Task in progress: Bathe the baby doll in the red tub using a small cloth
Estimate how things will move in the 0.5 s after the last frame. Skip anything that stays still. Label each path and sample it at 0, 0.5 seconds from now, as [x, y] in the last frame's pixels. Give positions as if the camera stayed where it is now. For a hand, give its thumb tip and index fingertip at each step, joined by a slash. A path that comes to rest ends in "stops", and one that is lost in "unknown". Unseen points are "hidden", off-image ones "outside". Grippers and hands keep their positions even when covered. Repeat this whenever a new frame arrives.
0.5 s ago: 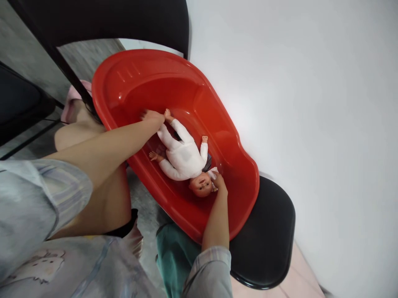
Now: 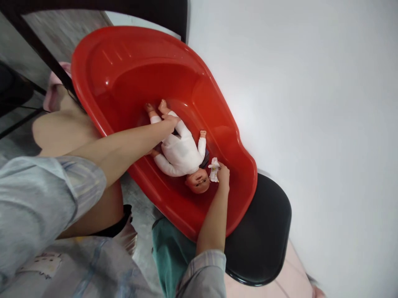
small white cloth: [214, 170] [226, 152]
right hand: [219, 170]/[216, 162] [232, 156]/[232, 151]

